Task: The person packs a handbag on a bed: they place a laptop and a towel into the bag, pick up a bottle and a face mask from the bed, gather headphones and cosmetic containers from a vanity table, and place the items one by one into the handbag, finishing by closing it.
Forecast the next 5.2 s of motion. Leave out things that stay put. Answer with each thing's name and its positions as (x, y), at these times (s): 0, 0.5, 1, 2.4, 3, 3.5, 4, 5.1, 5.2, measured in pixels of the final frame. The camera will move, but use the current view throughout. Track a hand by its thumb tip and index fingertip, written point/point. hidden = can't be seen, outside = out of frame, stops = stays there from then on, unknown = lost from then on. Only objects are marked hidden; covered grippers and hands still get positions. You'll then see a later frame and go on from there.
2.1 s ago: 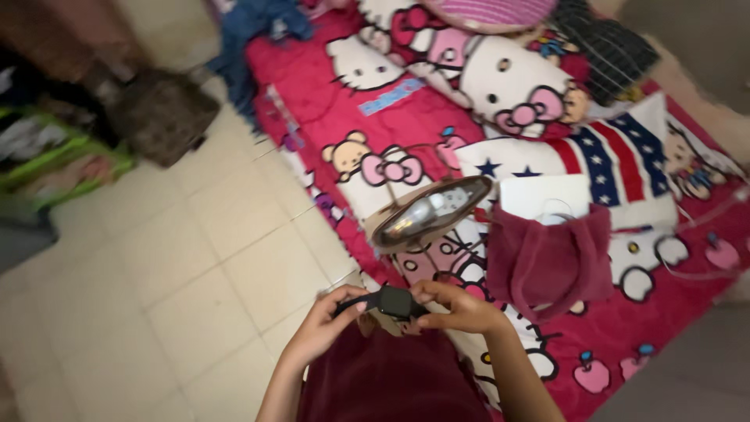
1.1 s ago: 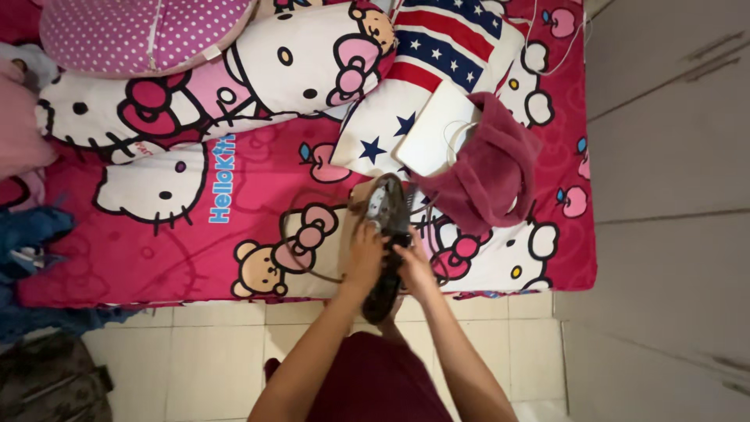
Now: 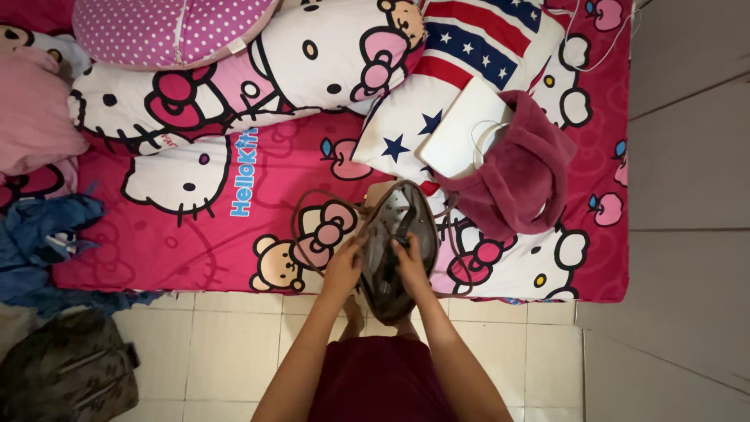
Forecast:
black smartwatch: (401, 234) (409, 262) (408, 249) hidden hidden hidden hidden hidden hidden
brown handbag: (393, 250) (398, 249) (394, 239) (398, 246) (389, 249) (384, 251) (372, 254) hidden hidden
left hand: (359, 257)/(366, 233) (398, 258)/(397, 243) (410, 254)/(406, 243) (373, 268)/(368, 231) (370, 274)/(361, 237) (369, 274)/(358, 237) (497, 340)/(503, 301) (701, 295)/(743, 265) (705, 301)/(746, 273)
right hand: (393, 238)/(398, 227) (415, 275)/(409, 249) (412, 242)/(407, 235) (370, 223)/(373, 223) (399, 267)/(397, 250) (479, 320)/(481, 307) (603, 406)/(599, 390) outside outside

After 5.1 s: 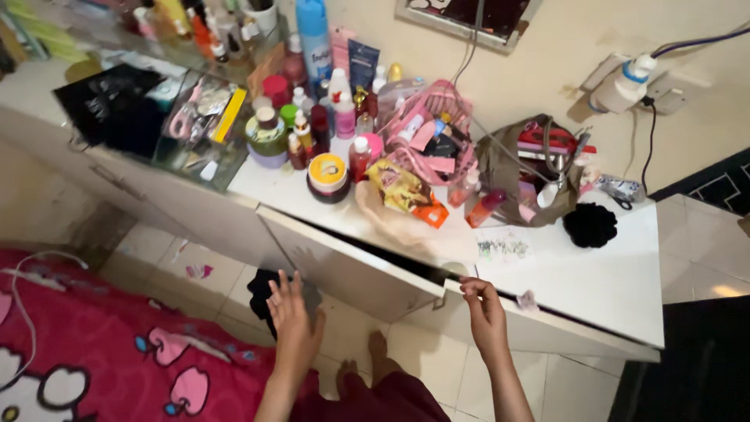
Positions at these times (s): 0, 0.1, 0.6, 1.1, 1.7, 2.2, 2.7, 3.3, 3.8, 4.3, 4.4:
round jar with yellow lid: (327, 171) (327, 171) (327, 171) (329, 178) (323, 182) (324, 177) (300, 190) (278, 178) (309, 191) (313, 206) (326, 217)
left hand: (320, 307)/(295, 273) (329, 302)/(307, 268) (334, 255)/(320, 225) (340, 242)/(328, 193) (329, 256)/(335, 205) (328, 254)/(334, 204) (313, 266)/(317, 218) (302, 258)/(286, 208) (318, 251)/(318, 242) (326, 256)/(328, 256) (336, 261)/(338, 261)
right hand: (469, 287)/(465, 285) (467, 283)/(465, 277) (428, 243)/(430, 224) (366, 211)/(388, 177) (421, 197)/(446, 183) (445, 212)/(462, 196) (332, 239)/(337, 217) (331, 240)/(339, 215) (337, 236)/(337, 223) (340, 244)/(340, 235) (353, 248)/(351, 238)

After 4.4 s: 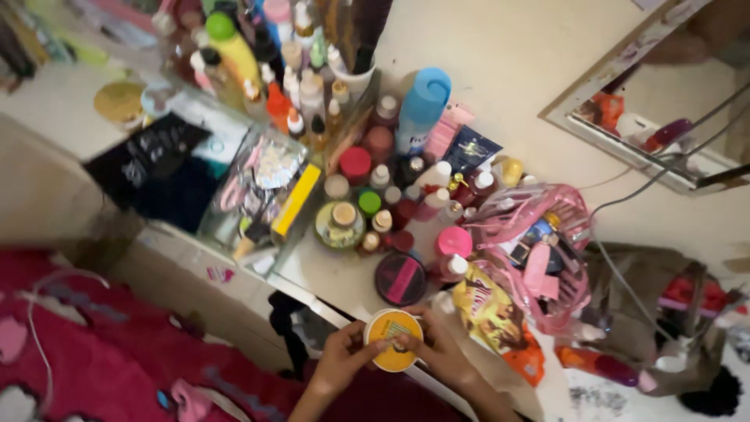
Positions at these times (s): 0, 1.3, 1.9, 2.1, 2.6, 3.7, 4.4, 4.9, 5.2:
round jar with yellow lid: (394, 340) outside outside outside outside outside outside stops
left hand: (382, 344)/(381, 338) outside outside outside outside outside outside outside outside
right hand: (403, 335)/(400, 315) outside outside outside outside outside outside outside outside

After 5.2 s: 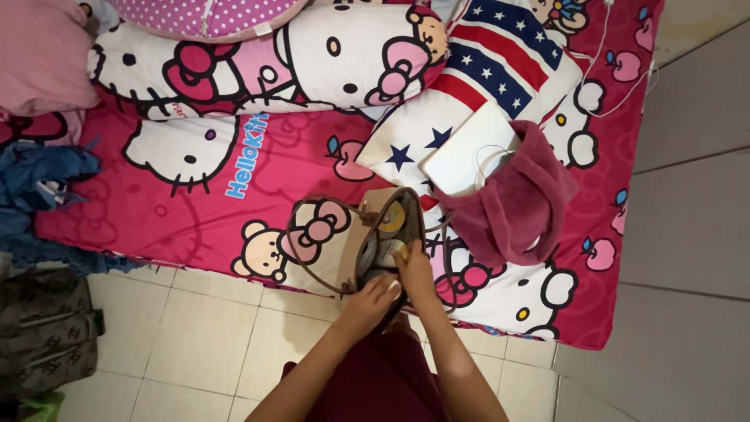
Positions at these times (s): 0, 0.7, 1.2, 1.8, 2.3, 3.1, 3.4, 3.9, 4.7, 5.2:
clear bottle with white cap: (386, 284) (405, 275) (409, 279) stops
left hand: (386, 303)/(397, 287) (402, 298)/(392, 252) (420, 342)/(411, 293) outside/(539, 391) (595, 385)/(597, 336) (668, 282)/(672, 268) (729, 241)/(742, 229) (747, 231)/outside outside outside
right hand: (392, 251)/(408, 248) (420, 273)/(425, 263) (434, 317)/(449, 299) outside outside/(673, 412) outside outside outside outside outside

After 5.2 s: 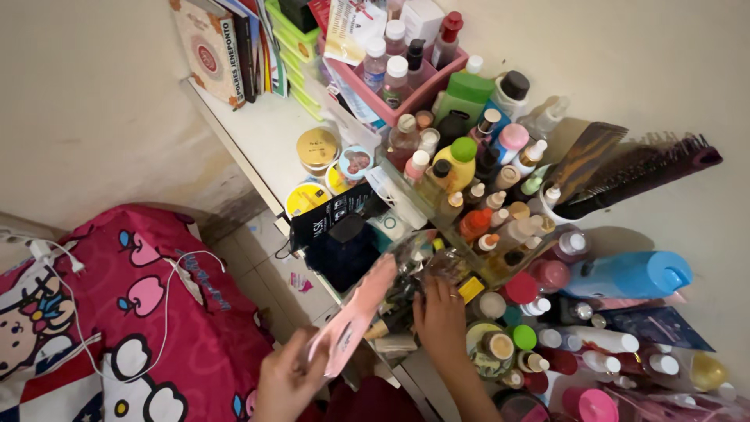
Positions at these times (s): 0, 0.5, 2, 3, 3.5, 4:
pink comb set in plastic wrapper: (355, 314) (329, 340) outside outside outside outside
left hand: (324, 347)/(321, 337) (265, 367)/(267, 358) outside outside outside outside
right hand: (417, 295)/(427, 275) (435, 291)/(438, 264) outside/(306, 405) outside outside outside

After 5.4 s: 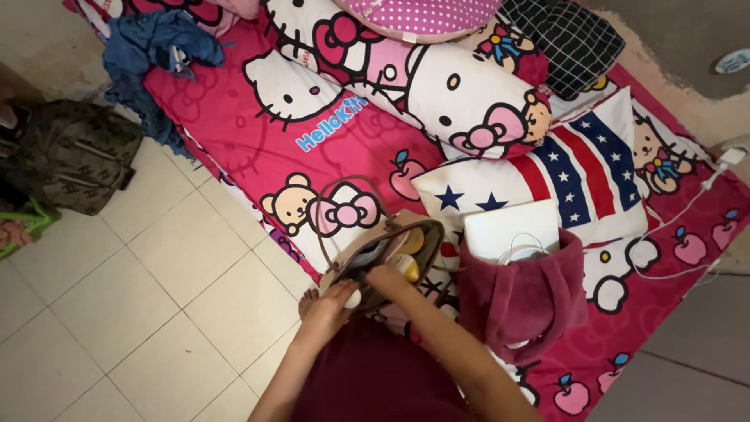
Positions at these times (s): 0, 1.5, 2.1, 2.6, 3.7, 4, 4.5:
brown handbag: (382, 260) (375, 251) (336, 211) (334, 210) (339, 207) stops
pink comb set in plastic wrapper: (381, 252) (374, 232) (362, 217) (351, 203) (341, 223) stops
clear bottle with white cap: (349, 297) (316, 178) stops
left hand: (348, 312)/(356, 285) (353, 228)/(353, 216) (335, 224)/(332, 195) (332, 215)/(333, 201) (306, 276)/(315, 273) (297, 280)/(304, 276) (308, 289)/(310, 282)
right hand: (367, 279)/(372, 279) (406, 267)/(424, 249) (353, 219)/(379, 209) (334, 218)/(345, 200) (348, 280)/(341, 277) (315, 286)/(317, 286) (304, 290)/(317, 287)

